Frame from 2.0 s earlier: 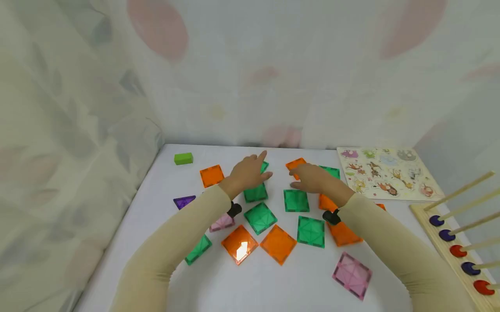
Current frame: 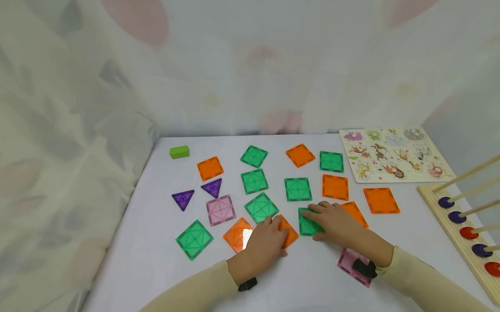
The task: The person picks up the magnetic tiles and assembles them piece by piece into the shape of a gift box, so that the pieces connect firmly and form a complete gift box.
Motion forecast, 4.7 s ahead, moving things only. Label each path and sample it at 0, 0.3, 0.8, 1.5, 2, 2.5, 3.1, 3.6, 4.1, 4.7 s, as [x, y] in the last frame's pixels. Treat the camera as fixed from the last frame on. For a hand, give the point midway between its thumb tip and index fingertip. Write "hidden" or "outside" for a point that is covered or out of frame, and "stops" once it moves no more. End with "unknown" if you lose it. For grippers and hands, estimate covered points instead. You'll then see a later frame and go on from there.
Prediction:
green square magnetic tile: [311, 222] [306, 229] [306, 235] stops
green square magnetic tile: [261, 208] [261, 208] [261, 208] [261, 208] [266, 207] [275, 211] [278, 211] [278, 209] stops
green square magnetic tile: [298, 189] [298, 189] [298, 189] [298, 189] [298, 188] [302, 201] [301, 208] stops
left hand: [281, 246] [282, 249] [280, 248] [280, 239] [257, 214] [269, 209] [272, 220] [272, 219] [260, 205] [243, 232]
right hand: [303, 228] [298, 233] [295, 240] [291, 230] [296, 182] [299, 198] [296, 205] [309, 198] [326, 193] [332, 205]

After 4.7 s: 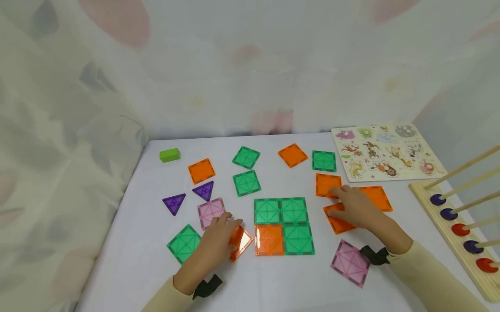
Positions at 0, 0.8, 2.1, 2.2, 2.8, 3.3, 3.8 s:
orange square magnetic tile: [238, 242] [238, 229] [242, 213] stops
orange square magnetic tile: [339, 218] [328, 214] [317, 211] stops
pink square magnetic tile: [211, 212] [211, 212] [211, 212] [211, 212] [212, 211] [211, 227] [219, 243]
pink square magnetic tile: [351, 263] [351, 263] [351, 263] [351, 263] [349, 262] [348, 260] [342, 249]
left hand: [235, 235] [232, 231] [237, 212] [237, 212] [210, 214] [207, 232] [216, 249]
right hand: [325, 205] [323, 212] [311, 208] [312, 208] [342, 256] [344, 258] [340, 251]

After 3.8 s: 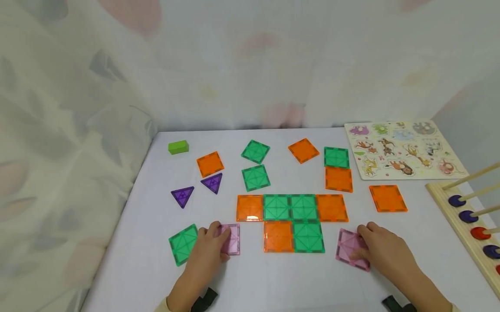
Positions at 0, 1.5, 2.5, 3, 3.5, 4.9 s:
pink square magnetic tile: [228, 239] [252, 237] [253, 236] stops
pink square magnetic tile: [353, 250] [337, 238] stops
green square magnetic tile: [255, 178] [255, 178] [255, 178] [256, 177] [269, 183] [272, 184]
orange square magnetic tile: [339, 179] [339, 179] [339, 179] [332, 176] [316, 173] [310, 173]
green square magnetic tile: [337, 157] [337, 157] [337, 157] [334, 156] [324, 156] [322, 149]
left hand: [224, 244] [252, 244] [252, 234] [259, 188] [271, 197] [311, 196]
right hand: [351, 251] [332, 242] [337, 211] [324, 192] [307, 189] [299, 155]

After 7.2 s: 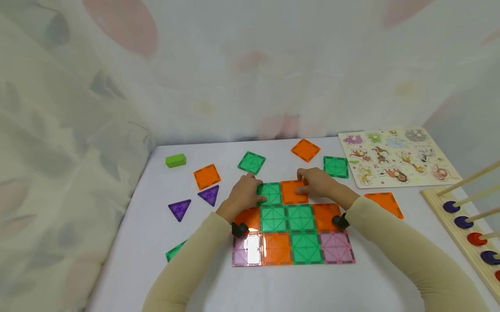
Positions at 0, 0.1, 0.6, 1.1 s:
left hand: [260, 191] [259, 192] [259, 191] [245, 164]
right hand: [292, 187] [291, 188] [292, 189] [306, 187]

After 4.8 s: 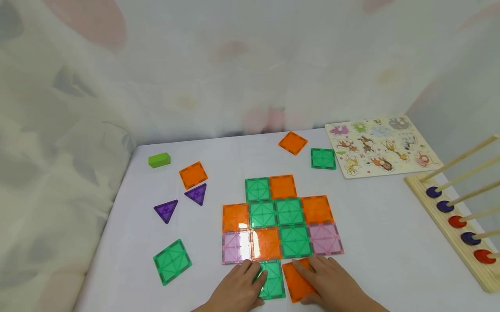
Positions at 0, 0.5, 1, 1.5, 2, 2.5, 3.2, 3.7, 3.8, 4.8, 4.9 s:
orange square magnetic tile: [235, 217] [235, 217] [235, 217] [235, 217] [235, 217] [234, 212] [240, 209] [243, 208] stops
orange square magnetic tile: [316, 210] [316, 210] [316, 210] [316, 210] [316, 210] [315, 201] [313, 199] [307, 198] [305, 198] stops
pink square magnetic tile: [237, 247] [237, 247] [237, 247] [237, 247] [237, 247] [236, 241] [241, 239] [246, 238] stops
pink square magnetic tile: [326, 239] [326, 239] [326, 239] [326, 239] [326, 239] [324, 229] [321, 229] [316, 228] [313, 225] stops
orange square magnetic tile: [301, 280] [298, 273] [300, 269] stops
left hand: [260, 291] [262, 287] [259, 261] [211, 217] [197, 218] [202, 217] [231, 227] [254, 252] [256, 255] [258, 269] [257, 268]
right hand: [290, 284] [289, 277] [297, 254] [328, 209] [338, 202] [331, 202] [303, 231] [297, 248] [296, 251] [297, 270] [298, 268]

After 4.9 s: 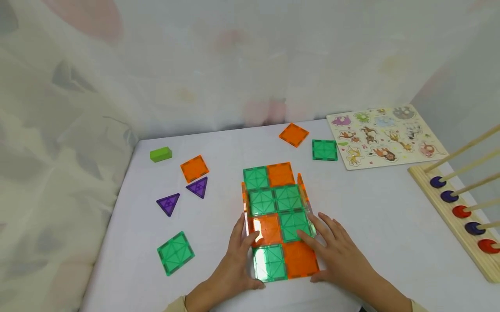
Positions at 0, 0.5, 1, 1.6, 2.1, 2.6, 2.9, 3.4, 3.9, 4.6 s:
green square magnetic tile: [270, 263] [270, 261] [268, 253] [267, 241] stops
orange square magnetic tile: [301, 259] [300, 257] [301, 248] [299, 236] stops
left hand: [258, 260] [256, 258] [255, 250] [252, 239] [252, 238] [219, 171] [222, 159] [225, 160] [227, 162] [226, 165]
right hand: [298, 259] [301, 254] [307, 240] [303, 232] [303, 232] [314, 169] [299, 150] [294, 151] stops

